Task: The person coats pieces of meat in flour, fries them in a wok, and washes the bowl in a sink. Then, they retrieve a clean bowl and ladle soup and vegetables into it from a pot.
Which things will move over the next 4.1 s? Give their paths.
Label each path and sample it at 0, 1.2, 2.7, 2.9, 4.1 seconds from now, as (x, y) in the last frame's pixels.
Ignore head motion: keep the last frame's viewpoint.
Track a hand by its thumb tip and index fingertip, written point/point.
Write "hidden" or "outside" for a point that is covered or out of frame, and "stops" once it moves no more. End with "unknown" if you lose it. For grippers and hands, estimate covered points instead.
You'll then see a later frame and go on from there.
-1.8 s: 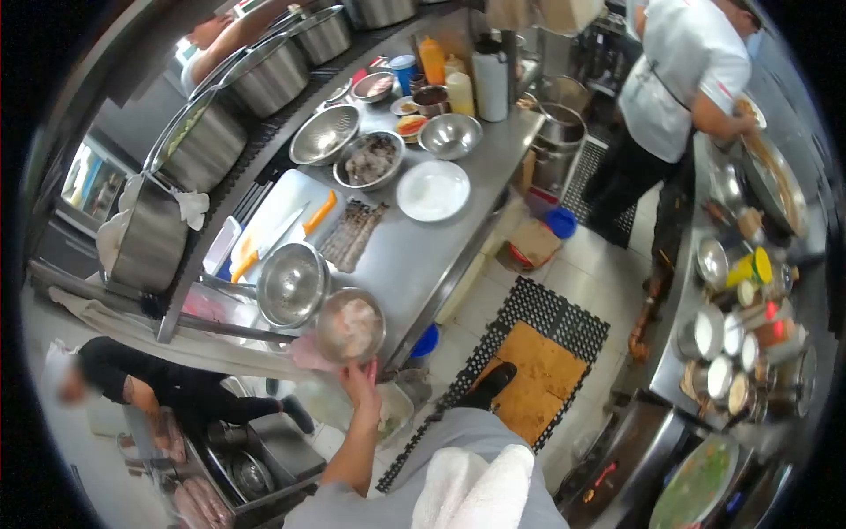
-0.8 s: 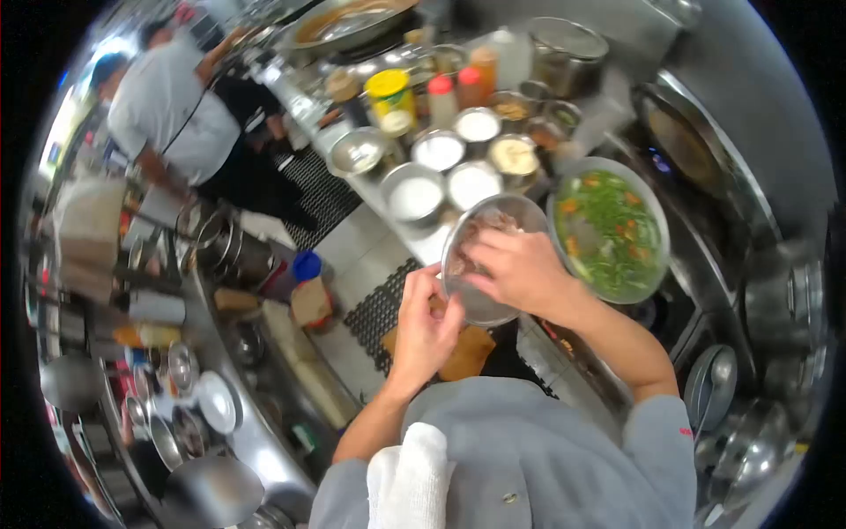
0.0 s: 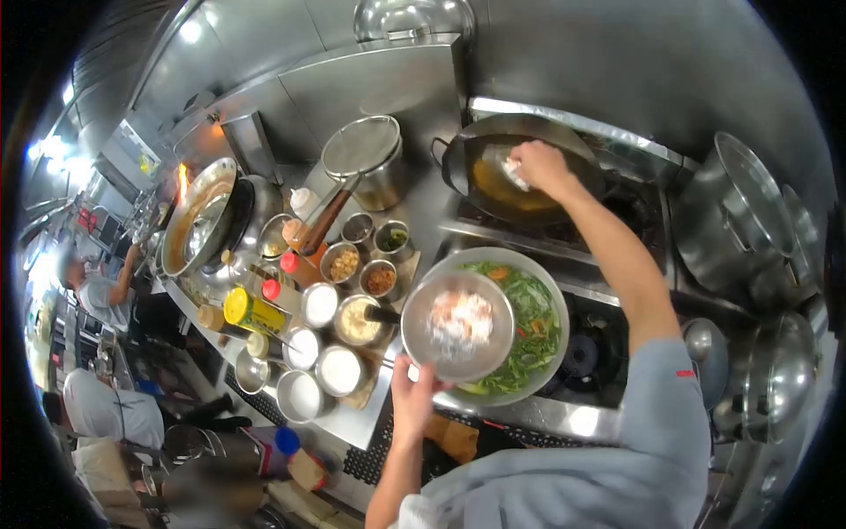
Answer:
steel mixing bowl: (457, 327) (458, 311) (440, 305) (436, 303) (482, 287)
floured meat piece: (516, 172) (490, 177) stops
floured meat piece: hidden hidden (532, 167) (526, 188) (526, 188)
left hand: (429, 356)/(425, 361) (433, 335)/(425, 335) (412, 336)/(404, 338) (406, 335)/(400, 336) (454, 313)/(448, 314)
right hand: (520, 165)/(514, 159) (465, 319)/(456, 302) (538, 156)/(546, 146) (549, 129)/(550, 127) (479, 270)/(478, 251)

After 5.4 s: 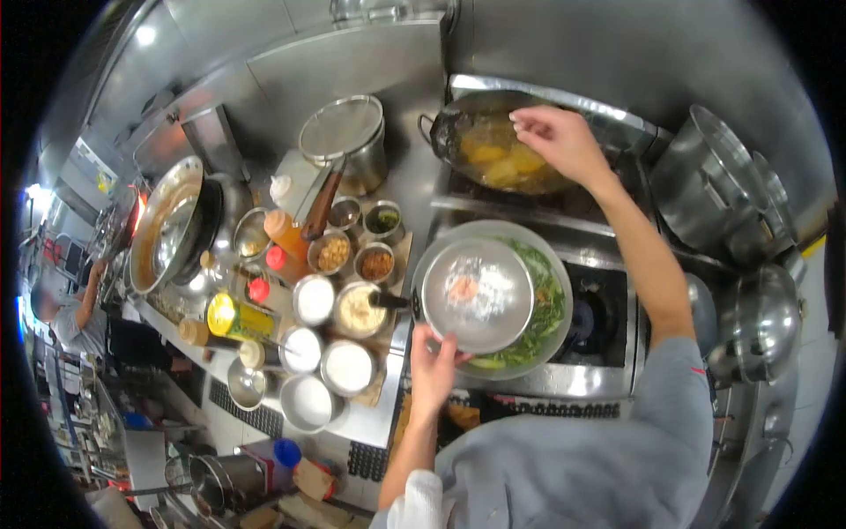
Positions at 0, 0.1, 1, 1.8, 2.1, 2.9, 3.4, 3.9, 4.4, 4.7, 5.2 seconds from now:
steel mixing bowl: (477, 295) (484, 290) (488, 319) (609, 429) (686, 470) (732, 475) (732, 475) (732, 475) (731, 477) (759, 478) (749, 483)
blue-grey sponge: hidden hidden hidden hidden hidden (724, 518) (724, 518) (724, 518) (743, 513) (754, 489) (746, 473)
floured meat piece: (463, 288) (466, 281) (538, 150) hidden hidden hidden hidden hidden hidden hidden hidden
left hand: (452, 329)/(443, 333) (458, 323)/(448, 327) (478, 353)/(470, 358) (604, 480)/(598, 482) (669, 511)/(671, 505) (712, 477)/(711, 474) (756, 465)/(755, 463) (770, 468)/(768, 469) (738, 465)/(738, 460) (761, 473)/(763, 471) (757, 471)/(754, 468)
right hand: (519, 138)/(514, 120) (508, 236)/(500, 231) (537, 144)/(545, 141) (672, 445)/(671, 433) (716, 486)/(715, 480) (768, 464)/(765, 466) (766, 467)/(763, 468) (758, 494)/(756, 495) unknown

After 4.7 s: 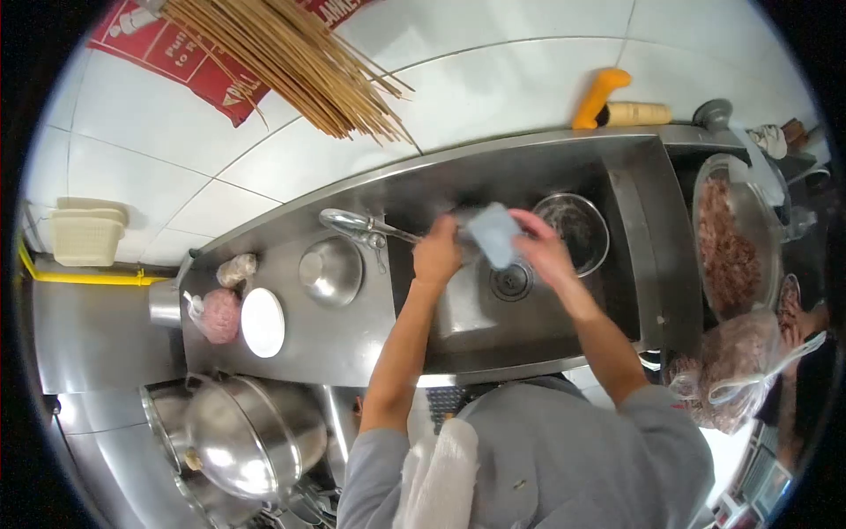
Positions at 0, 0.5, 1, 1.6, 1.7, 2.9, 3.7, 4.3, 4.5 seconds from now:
steel mixing bowl: (465, 238) (479, 260) (467, 256) (469, 266) (462, 272) hidden (470, 275) (412, 261) (439, 260)
blue-grey sponge: (494, 234) (465, 245) (462, 241) (449, 226) (435, 244) (576, 212) stops
left hand: (450, 236)/(447, 222) (446, 256)/(444, 255) (438, 247)/(438, 253) (454, 268)/(445, 241) (438, 273)/(435, 250) (451, 268)/(459, 261) (407, 283)/(397, 269) (439, 277)/(447, 274) (420, 275)/(411, 260)
right hand: (513, 242)/(510, 211) (470, 267)/(461, 256) (474, 274)/(466, 269) (459, 235)/(452, 225) (453, 253)/(443, 250) (410, 253)/(409, 251) (493, 262)/(496, 253) (422, 223)/(417, 219) (463, 223)/(455, 224)

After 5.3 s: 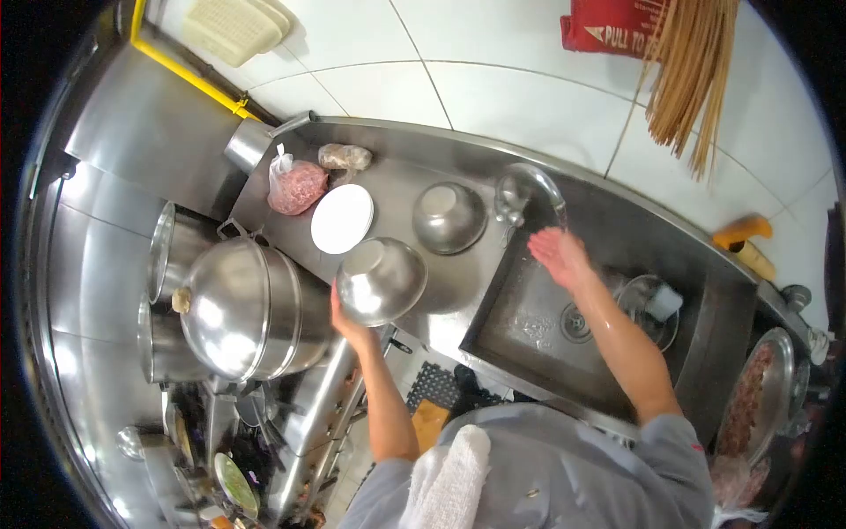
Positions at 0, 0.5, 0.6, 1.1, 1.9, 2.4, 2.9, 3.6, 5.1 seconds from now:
steel mixing bowl: (381, 280) (377, 256) (387, 231) (450, 215) (504, 326) (499, 372) outside outside hidden
left hand: (353, 287)/(337, 275) (354, 267)/(342, 251) (367, 245)/(352, 229) (431, 190)/(422, 181) (519, 313)/(491, 288) (428, 433)/(427, 419) outside outside unknown
right hand: (545, 218)/(534, 221) (523, 205)/(508, 208) (529, 220)/(516, 222) (543, 237)/(535, 239) (555, 286)/(533, 286) (555, 316)/(540, 304) outside outside outside

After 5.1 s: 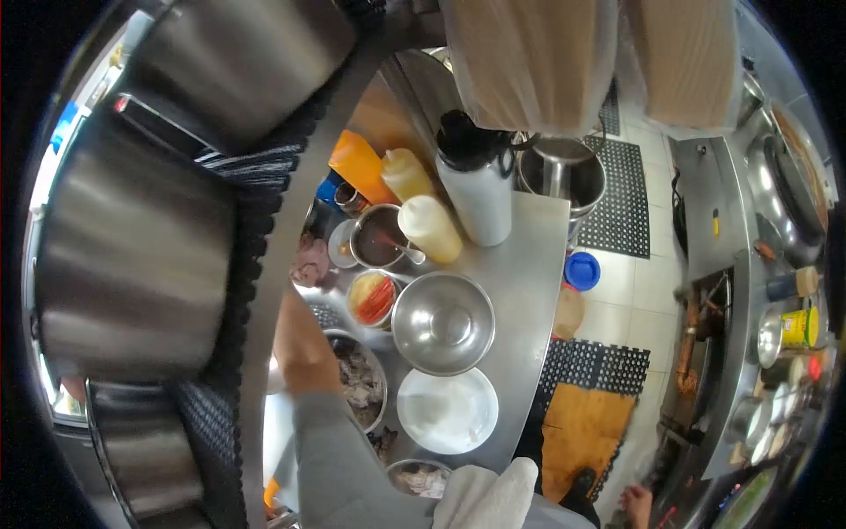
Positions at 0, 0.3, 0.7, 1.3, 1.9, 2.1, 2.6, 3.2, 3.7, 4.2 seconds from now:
steel mixing bowl: (420, 480) (420, 480) (420, 480) (437, 495) (668, 510) (716, 517) hidden hidden hidden hidden
left hand: (269, 227)/(272, 228) (281, 220)/(283, 217) (299, 398)/(301, 387) (432, 522)/(430, 518) outside outside/(709, 525) unknown
right hand: (626, 489)/(624, 488) (624, 491)/(622, 489) (631, 466)/(630, 462) (644, 499)/(644, 493) outside/(659, 524) outside unknown

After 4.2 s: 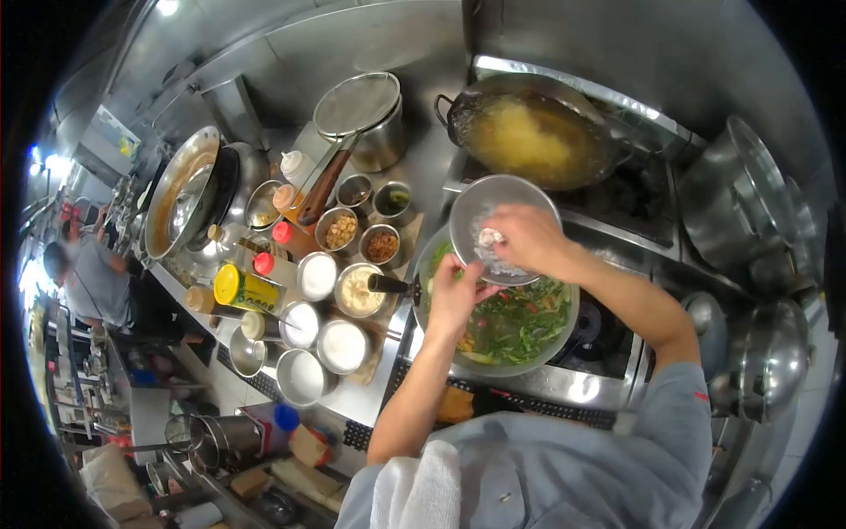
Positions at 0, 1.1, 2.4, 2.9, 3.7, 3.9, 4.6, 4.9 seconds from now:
steel mixing bowl: (505, 230) (481, 252) (540, 214) (522, 242) (507, 447) (566, 468) outside outside
floured meat piece: (490, 238) (548, 121) hidden hidden hidden hidden hidden hidden
floured meat piece: hidden hidden (535, 227) (579, 122) hidden hidden hidden hidden
left hand: (479, 257)/(475, 259) (454, 284)/(448, 290) (525, 243)/(519, 248) (502, 278)/(495, 281) (474, 481)/(475, 471) (530, 491)/(528, 487) outside outside
right hand: (498, 237)/(487, 216) (555, 104)/(557, 101) (543, 231)/(532, 213) (581, 123)/(580, 110) (743, 308)/(737, 265) (634, 500)/(634, 481) outside outside

